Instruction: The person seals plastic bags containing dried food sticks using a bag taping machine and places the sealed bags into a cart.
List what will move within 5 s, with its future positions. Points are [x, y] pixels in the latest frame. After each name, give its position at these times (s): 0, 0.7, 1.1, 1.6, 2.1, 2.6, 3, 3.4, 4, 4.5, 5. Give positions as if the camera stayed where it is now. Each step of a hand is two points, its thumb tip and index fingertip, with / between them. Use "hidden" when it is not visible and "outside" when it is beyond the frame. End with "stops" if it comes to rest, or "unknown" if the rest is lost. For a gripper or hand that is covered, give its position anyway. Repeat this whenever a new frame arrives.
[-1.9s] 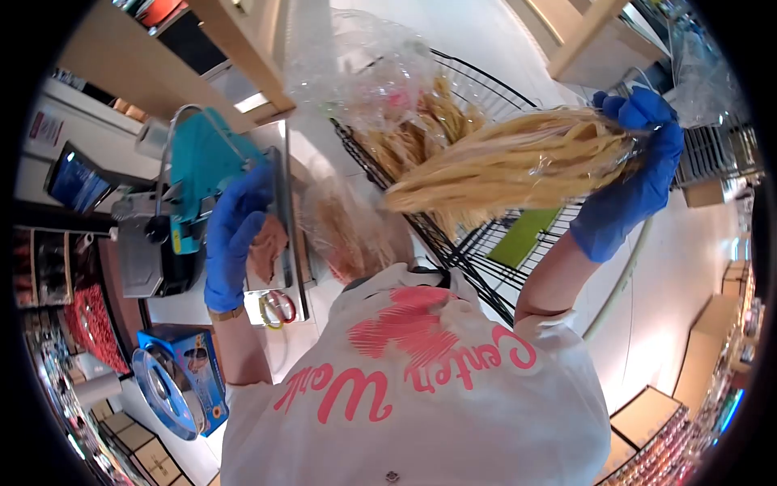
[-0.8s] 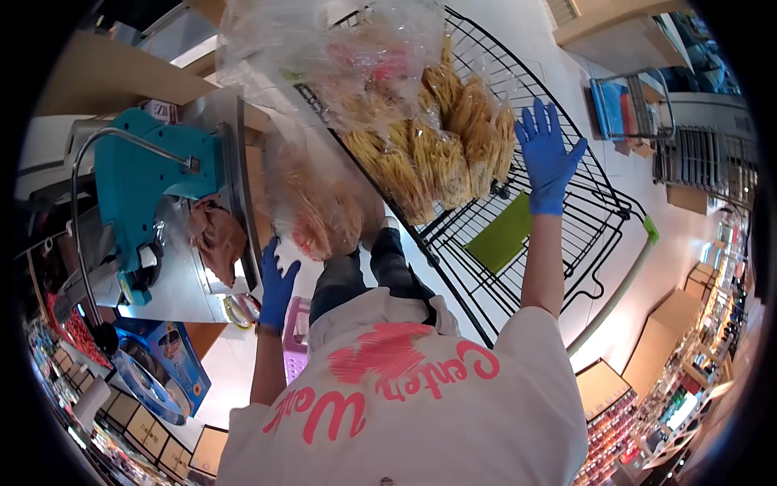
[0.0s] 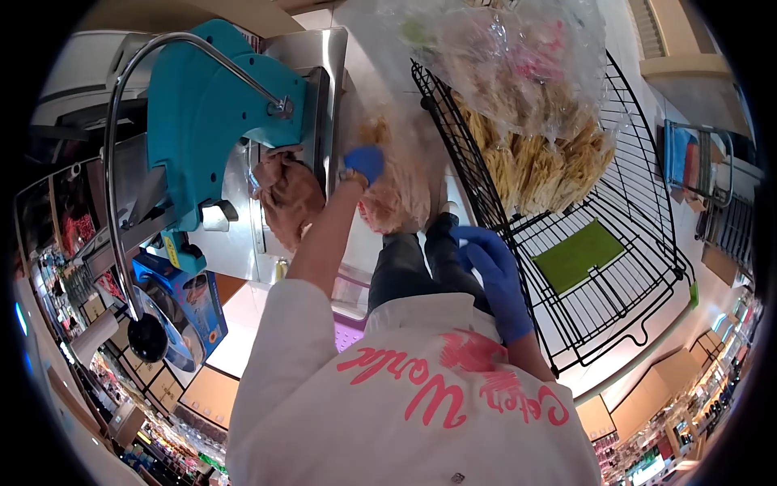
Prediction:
clear bag of dried yellow sticks: hidden hidden hidden [421, 181] [440, 243] [398, 384] [293, 413] [277, 471] [245, 344] [227, 267] [275, 279]
large clear plastic sack: [396, 170] [408, 200] [415, 200] [418, 204] [406, 224] stops
left hand: [384, 162]/[377, 159] [439, 278]/[440, 253] [457, 297]/[477, 280] [444, 310]/[453, 304] [418, 280]/[398, 221] [420, 397]/[405, 371] [207, 417]/[220, 403] outside [185, 329]/[173, 329] [167, 251]/[156, 245] [175, 216]/[136, 207]
right hand: [470, 243]/[459, 237] [421, 179]/[420, 176] [410, 192]/[410, 187] [429, 156]/[430, 153] [458, 272]/[460, 274] [429, 396]/[447, 324] [329, 403]/[298, 369] [276, 455]/[208, 399] [258, 335]/[225, 327] [236, 273]/[205, 239] [251, 280]/[214, 248]

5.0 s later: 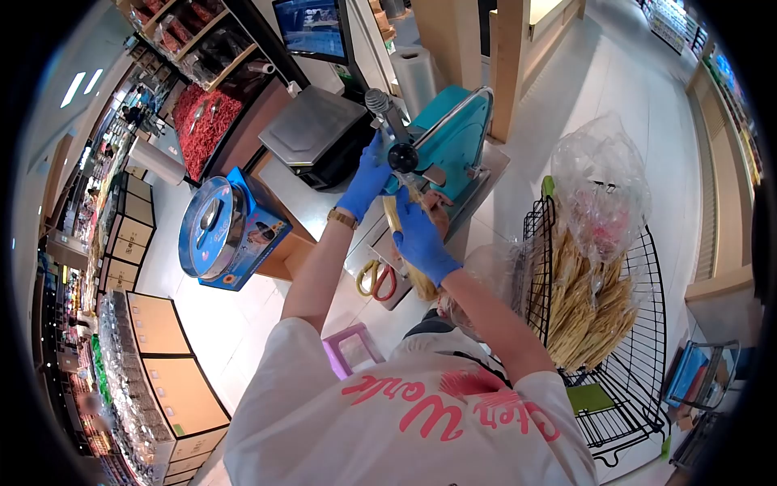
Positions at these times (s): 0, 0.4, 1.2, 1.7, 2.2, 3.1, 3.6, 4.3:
clear bag of dried yellow sticks: [410, 243] [430, 236] [428, 229] [433, 235] [468, 256] [601, 366] [575, 315] [579, 322]
chrome sealer lever with black knob: [453, 113] [453, 113] [419, 215] [450, 116] stops
large clear plastic sack: [488, 279] [488, 279] [488, 279] [488, 279] [488, 279] [488, 279] [480, 295] [497, 298]
left hand: [392, 158]/[378, 129] [380, 156]/[388, 145] [381, 160]/[387, 155] [387, 163]/[390, 159] [475, 184]/[484, 193] [500, 283]/[511, 256] [464, 311]/[461, 300] [478, 310]/[474, 316]
right hand: [395, 231]/[405, 191] [417, 203]/[410, 191] [374, 274]/[379, 277] [408, 143]/[396, 156] [484, 231]/[486, 208] [645, 369]/[639, 359] [575, 334]/[580, 331] [474, 334]/[478, 330]

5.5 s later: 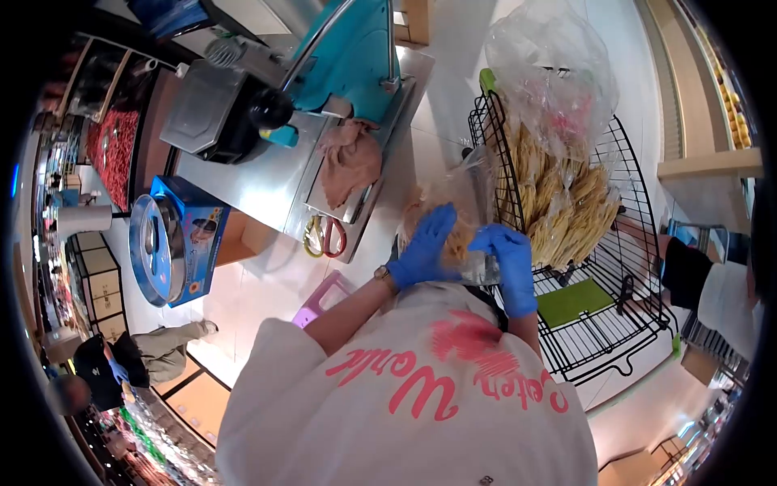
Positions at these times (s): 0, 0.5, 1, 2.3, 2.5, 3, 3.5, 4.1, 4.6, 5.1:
clear bag of dried yellow sticks: [449, 237] [450, 210] [405, 212] [534, 223] [554, 255] [484, 235] [504, 263] [396, 238] [351, 192] [342, 184]
left hand: [458, 259]/[454, 213] [438, 166]/[448, 136] [380, 108]/[386, 82] [237, 128]/[256, 131] [222, 159]/[254, 175] [275, 139]/[301, 177] [516, 166]/[513, 209] [367, 148]/[369, 147] [269, 109]/[266, 101] [275, 112]/[273, 89]
right hand: [487, 237]/[478, 237] [467, 246]/[471, 167] [425, 227]/[431, 155] [592, 299]/[676, 242] [603, 340]/[700, 283] [570, 281]/[579, 256] [485, 279]/[517, 196] [361, 194]/[367, 171] [298, 143]/[315, 126] [318, 198]/[305, 149]

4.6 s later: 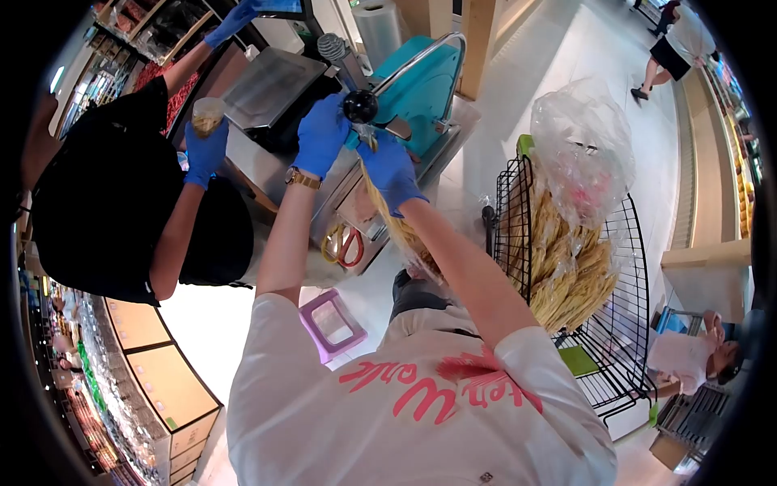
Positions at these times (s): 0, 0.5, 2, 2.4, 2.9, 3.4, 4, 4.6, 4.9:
clear bag of dried yellow sticks: [391, 207] [390, 199] [395, 198] [431, 208] [610, 300] [657, 374] [574, 333] [551, 299] [551, 299]
chrome sealer lever with black knob: [419, 60] [419, 60] [414, 75] [422, 46] stops
large clear plastic sack: [443, 243] [443, 243] [443, 243] [443, 243] [443, 243] [443, 243] [443, 243] [444, 260] [449, 265]
left hand: [346, 111]/[344, 103] [349, 116]/[350, 96] [348, 115]/[350, 105] [437, 162]/[440, 154] [741, 246]/[716, 254] [699, 275]/[696, 269] [457, 236]/[461, 238] [447, 269]/[449, 266] [468, 300]/[469, 305]
right hand: [356, 150]/[374, 141] [360, 203]/[365, 156] [345, 110]/[337, 124] [463, 198]/[472, 165] [671, 291]/[666, 264] unknown

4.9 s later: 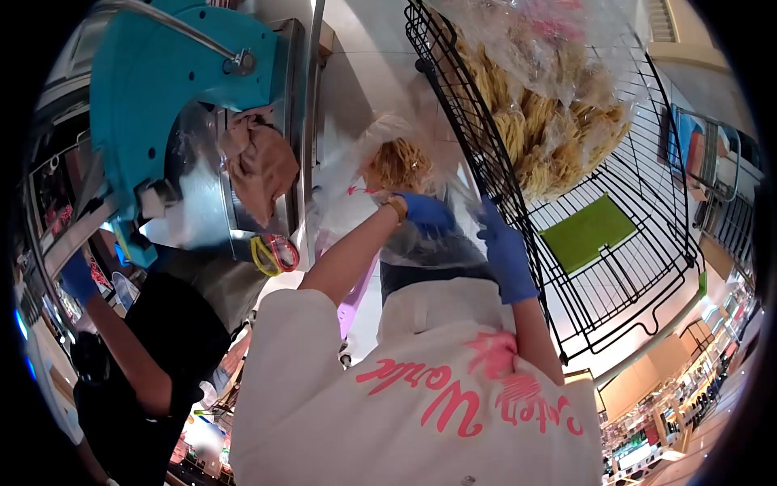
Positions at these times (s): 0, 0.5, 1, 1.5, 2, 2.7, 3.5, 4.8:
clear bag of dried yellow sticks: [396, 168] [395, 153] [414, 173] [458, 272] [480, 375] [515, 458] [369, 369] [254, 260]
left hand: [445, 225]/[451, 225] [406, 191]/[401, 189] [416, 207]/[409, 206] [453, 311]/[432, 321] [554, 383]/[583, 257] unknown
right hand: [487, 239]/[485, 204] [506, 229]/[501, 198] [509, 224]/[504, 191] [469, 294]/[505, 217] [552, 385]/[555, 388] [473, 398]/[637, 423] [392, 354]/[377, 304] [151, 242]/[161, 201]

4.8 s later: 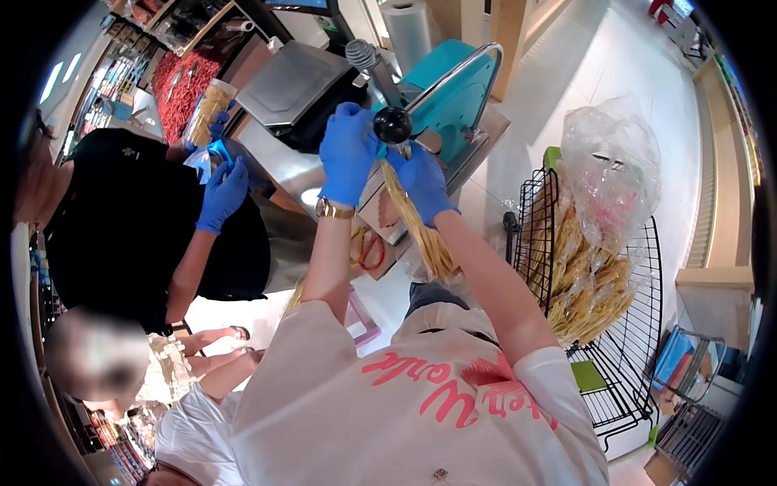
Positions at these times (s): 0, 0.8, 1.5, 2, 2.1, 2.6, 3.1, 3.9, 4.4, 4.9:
clear bag of dried yellow sticks: [419, 219] [413, 213] [436, 198] [421, 197] [422, 198] [440, 210] [607, 333] [556, 346] [557, 332] [557, 332]
chrome sealer lever with black knob: [452, 75] [452, 75] [444, 78] [407, 172] [409, 151] [459, 59] stops
left hand: [373, 125]/[369, 115] [369, 118]/[368, 105] [362, 113]/[380, 103] [362, 114]/[371, 105] [363, 115]/[365, 106] [427, 144]/[443, 147] [627, 332]/[649, 252] [479, 249]/[484, 240] [457, 285]/[455, 281] [473, 311]/[471, 306]
right hand: [384, 150]/[398, 143] [400, 193]/[404, 158] [376, 119]/[358, 128] [356, 241]/[361, 248] [347, 226]/[350, 240] [515, 185]/[502, 167] [683, 402]/[677, 366] [584, 346]/[578, 341] [597, 313]/[610, 311] [500, 331]/[522, 329]

